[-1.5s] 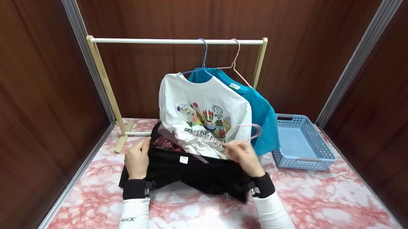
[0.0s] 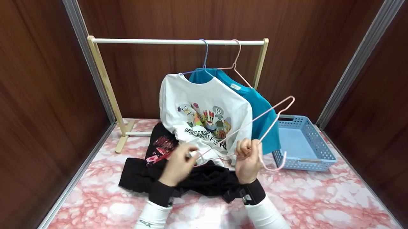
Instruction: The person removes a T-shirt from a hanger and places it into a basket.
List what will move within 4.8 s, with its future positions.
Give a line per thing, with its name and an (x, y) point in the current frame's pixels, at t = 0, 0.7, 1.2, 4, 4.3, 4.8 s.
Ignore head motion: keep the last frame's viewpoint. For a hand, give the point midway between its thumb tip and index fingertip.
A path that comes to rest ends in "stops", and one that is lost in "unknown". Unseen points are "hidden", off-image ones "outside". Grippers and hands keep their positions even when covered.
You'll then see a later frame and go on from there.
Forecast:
black T-shirt: (198, 181) (198, 181) (198, 181) (326, 133) (322, 116) (297, 135)
pink hanger: (252, 137) (239, 138) (198, 123) (116, 71) (114, 74) (108, 74)
left hand: (201, 149) (199, 159) (170, 150) (125, 89) (124, 93) (119, 94)
right hand: (257, 144) (227, 146) (207, 153) (363, 99) (371, 93) (317, 120)

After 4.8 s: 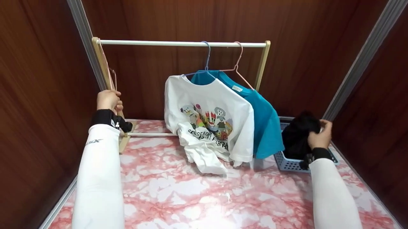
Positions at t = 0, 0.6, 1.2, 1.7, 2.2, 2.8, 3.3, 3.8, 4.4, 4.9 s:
black T-shirt: (298, 137) (306, 144) (310, 146) (310, 146) (311, 146) (301, 147) stops
white printed T-shirt: (208, 119) (208, 119) (208, 119) (208, 119) (208, 119) (208, 119) (208, 119) (206, 119) (203, 118) (209, 131)
blue hanger: (207, 70) (207, 70) (207, 70) (207, 70) (207, 70) (207, 70) (207, 70) (205, 70) (208, 68) (215, 81)
left hand: (123, 94) (121, 93) (116, 101) (115, 107) (114, 112) (137, 130) (174, 139) (191, 143) (200, 141) (210, 159)
right hand: (320, 123) (289, 142) (287, 143) (287, 142) (290, 140) (297, 113) (261, 101) (236, 101) (242, 98) (256, 110)

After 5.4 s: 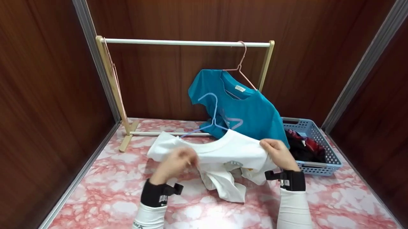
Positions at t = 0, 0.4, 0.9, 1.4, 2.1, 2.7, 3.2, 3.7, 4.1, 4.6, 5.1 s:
white printed T-shirt: (217, 158) (216, 161) (218, 164) (213, 166) (211, 163) (211, 164) (211, 164) (210, 165) (209, 165) (209, 166) (206, 166)
blue hanger: (214, 124) (212, 134) (216, 137) (227, 149) (236, 149) (234, 141) (241, 128) (261, 123) (288, 129) (297, 141) (277, 145)
left hand: (198, 153) (176, 147) (176, 150) (184, 152) (173, 144) (176, 147) (179, 148) (184, 150) (185, 153) (187, 155) (217, 150)
right hand: (262, 142) (266, 149) (260, 151) (229, 146) (238, 149) (244, 144) (253, 135) (274, 131) (298, 137) (301, 145) (278, 148)

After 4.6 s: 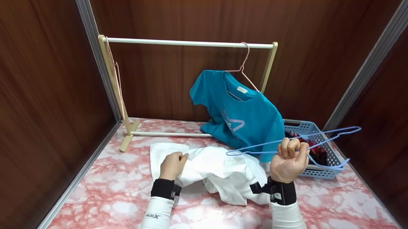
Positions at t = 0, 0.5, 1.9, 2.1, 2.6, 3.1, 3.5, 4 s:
white printed T-shirt: (212, 168) (210, 169) (210, 169) (210, 169) (204, 169) (203, 170) (205, 171) (237, 170)
blue hanger: (300, 144) (280, 147) (209, 123) (192, 113) (162, 104) (151, 101) (150, 89) (138, 71)
left hand: (188, 156) (219, 152) (175, 150) (165, 146) (157, 140) (156, 136) (155, 122) (145, 105)
right hand: (304, 148) (280, 151) (231, 144) (223, 148) (220, 162) (219, 167) (230, 163) (260, 154)

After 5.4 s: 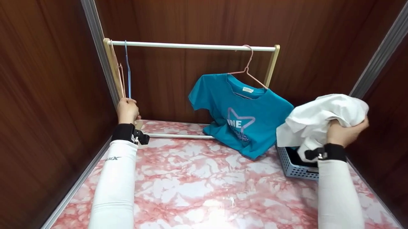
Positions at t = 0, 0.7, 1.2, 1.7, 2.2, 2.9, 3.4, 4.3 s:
white printed T-shirt: (322, 119) (311, 137) (309, 141) (310, 141) (310, 141) (310, 141) (311, 141) (315, 144)
blue hanger: (129, 74) (129, 74) (130, 74) (127, 75) (127, 78) (134, 82) stops
left hand: (136, 100) (139, 98) (138, 97) (135, 98) (145, 112) (152, 129) (162, 138) (197, 125)
right hand: (354, 114) (324, 134) (306, 140) (305, 140) (305, 140) (307, 140) (310, 132) (274, 103)

